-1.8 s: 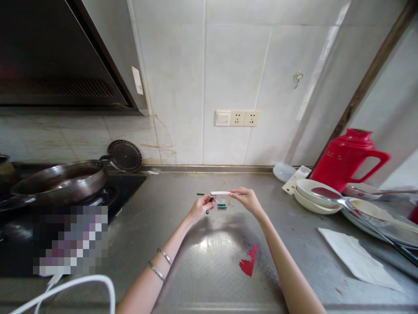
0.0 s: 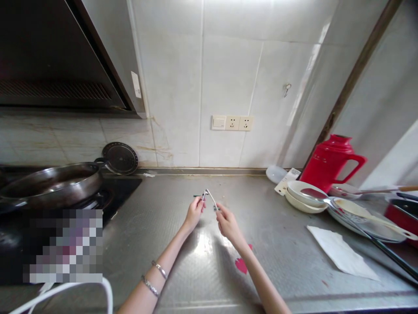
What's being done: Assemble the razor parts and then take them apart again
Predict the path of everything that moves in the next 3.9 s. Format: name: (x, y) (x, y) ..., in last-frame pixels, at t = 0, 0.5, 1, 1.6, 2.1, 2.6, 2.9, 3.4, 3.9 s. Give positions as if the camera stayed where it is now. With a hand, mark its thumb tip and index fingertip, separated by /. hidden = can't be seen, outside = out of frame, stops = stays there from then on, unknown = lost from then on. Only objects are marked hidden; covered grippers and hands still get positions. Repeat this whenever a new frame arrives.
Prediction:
black razor handle: (202, 201) (203, 201) (205, 200) (207, 202) (205, 201) (208, 204) (203, 207) (205, 207) (208, 211)
white toothbrush: (216, 206) (216, 210) (216, 212) (214, 212) (211, 217) (211, 215) (228, 190) (221, 198) (219, 200)
left hand: (204, 200)/(205, 202) (205, 202)/(207, 201) (207, 203)/(208, 202) (212, 205)/(209, 205) (211, 203)/(207, 203) (211, 204)/(211, 203) (207, 202)/(209, 201) (209, 202)/(209, 208) (213, 205)/(213, 211)
right hand: (216, 210)/(214, 204) (216, 215)/(216, 208) (215, 216)/(216, 208) (214, 218)/(214, 209) (212, 223)/(212, 213) (211, 224)/(211, 212) (229, 197)/(228, 193) (222, 194)/(226, 208) (222, 195)/(224, 209)

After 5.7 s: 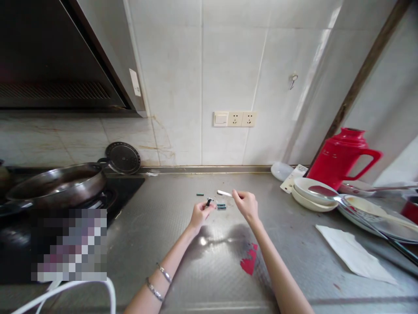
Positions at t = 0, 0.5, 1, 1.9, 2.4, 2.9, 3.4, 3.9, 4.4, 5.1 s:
white toothbrush: (231, 195) (229, 204) (228, 205) (223, 219) (218, 215) (213, 215) (217, 221) (219, 219) (219, 197) (225, 197)
left hand: (215, 205)/(215, 209) (216, 206)/(210, 218) (216, 205)/(209, 218) (215, 202)/(215, 211) (214, 202)/(212, 210) stops
right hand: (233, 191)/(238, 205) (231, 197)/(238, 212) (233, 197)/(239, 212) (222, 212)/(219, 218) (216, 213)/(215, 220) (213, 213)/(212, 221) (217, 214)/(217, 224) (219, 212)/(214, 220) (217, 194)/(224, 206) (221, 195)/(229, 206)

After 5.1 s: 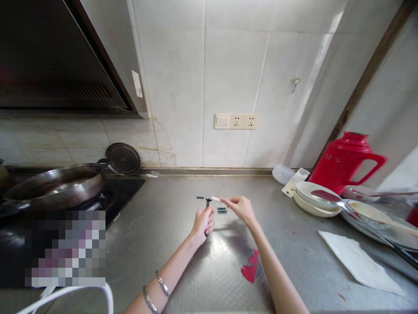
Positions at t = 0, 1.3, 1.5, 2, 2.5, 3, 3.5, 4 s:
white toothbrush: (226, 201) (230, 203) (231, 205) (236, 205) (234, 204) (237, 199) (230, 203) (220, 217)
left hand: (214, 204)/(213, 213) (220, 210)/(215, 218) (219, 211)/(215, 220) (216, 210)/(212, 218) (219, 212)/(213, 220) (214, 208)/(209, 213) (209, 203)/(213, 205) (215, 206)/(213, 204)
right hand: (222, 199)/(230, 210) (230, 195)/(234, 210) (232, 196)/(240, 211) (236, 196)/(243, 210) (233, 196)/(240, 211) (237, 193)/(238, 207) (229, 203)/(229, 193) (217, 210)/(219, 201)

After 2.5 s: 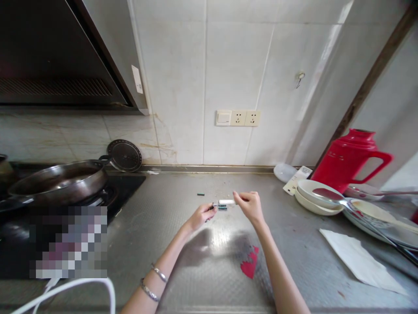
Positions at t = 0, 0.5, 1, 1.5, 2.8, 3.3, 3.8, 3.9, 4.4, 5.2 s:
black razor handle: (210, 211) (207, 208) (206, 206) (209, 202) (205, 207) (204, 204) (209, 204) (210, 205) (210, 206) (198, 198)
white toothbrush: (234, 201) (237, 197) (230, 201) (221, 215) (223, 207) (225, 209) (218, 227) (220, 220) stops
left hand: (219, 209)/(213, 217) (214, 205)/(209, 210) (210, 199)/(213, 202) (215, 203)/(213, 201) (208, 199)/(209, 208) (209, 199)/(208, 207) (214, 203)/(211, 211) (215, 204)/(212, 211) (217, 205)/(215, 210) (204, 195)/(202, 205)
right hand: (233, 194)/(240, 208) (238, 191)/(238, 205) (229, 200)/(230, 190) (217, 207)/(220, 198) (227, 211)/(223, 201) (227, 215)/(226, 204) (221, 225)/(221, 211) (220, 224)/(221, 209) (218, 221)/(217, 209) (219, 209)/(220, 216)

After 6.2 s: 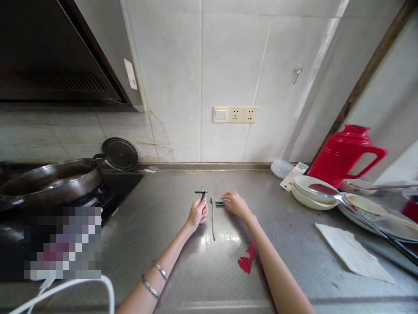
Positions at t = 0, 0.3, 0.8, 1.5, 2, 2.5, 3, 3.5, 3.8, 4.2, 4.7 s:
green razor cartridge: (219, 202) (219, 202) (219, 203) (218, 195) (212, 198) (211, 192) stops
left hand: (208, 198)/(205, 207) (208, 199)/(206, 208) (208, 199)/(206, 207) (209, 199)/(208, 202) (208, 197)/(207, 199) (203, 196)/(205, 196) (216, 204)/(216, 205) stops
right hand: (224, 201)/(221, 201) (221, 202)/(219, 204) (220, 201)/(220, 204) (221, 196)/(218, 199) (215, 198)/(210, 197) (217, 194)/(213, 191) stops

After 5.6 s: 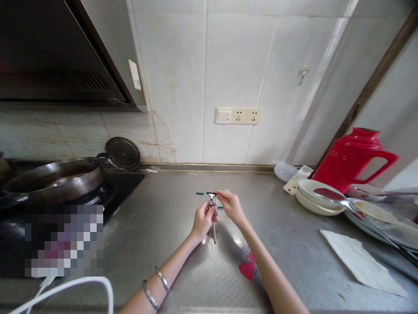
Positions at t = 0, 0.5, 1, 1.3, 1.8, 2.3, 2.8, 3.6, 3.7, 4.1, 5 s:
black razor handle: (211, 205) (206, 206) (204, 206) (206, 208) (206, 215) stops
green razor cartridge: (199, 193) (199, 193) (199, 193) (199, 193) (199, 193) (199, 193) (200, 194) (217, 197) (218, 197) (218, 198) (223, 201)
green razor cartridge: (212, 193) (207, 187) (206, 185) (206, 190) (207, 200) (207, 200) (207, 200) hidden hidden hidden hidden
left hand: (216, 206)/(216, 207) (208, 198)/(211, 197) (206, 197)/(212, 199) (195, 194)/(198, 192) (184, 193)/(187, 190) (187, 198)/(190, 193) (197, 194)/(197, 194) (214, 199)/(214, 198) (216, 200)/(216, 199) (216, 200)/(216, 200) (219, 210)/(222, 195)
right hand: (218, 196)/(212, 194) (220, 193)/(218, 193) (204, 209)/(207, 216) (207, 210)/(212, 217) (208, 215)/(210, 217) (205, 212)/(210, 213) (226, 197)/(227, 204) (223, 198)/(221, 195) (223, 199)/(221, 196) (223, 200)/(222, 200) (229, 203)/(228, 203)

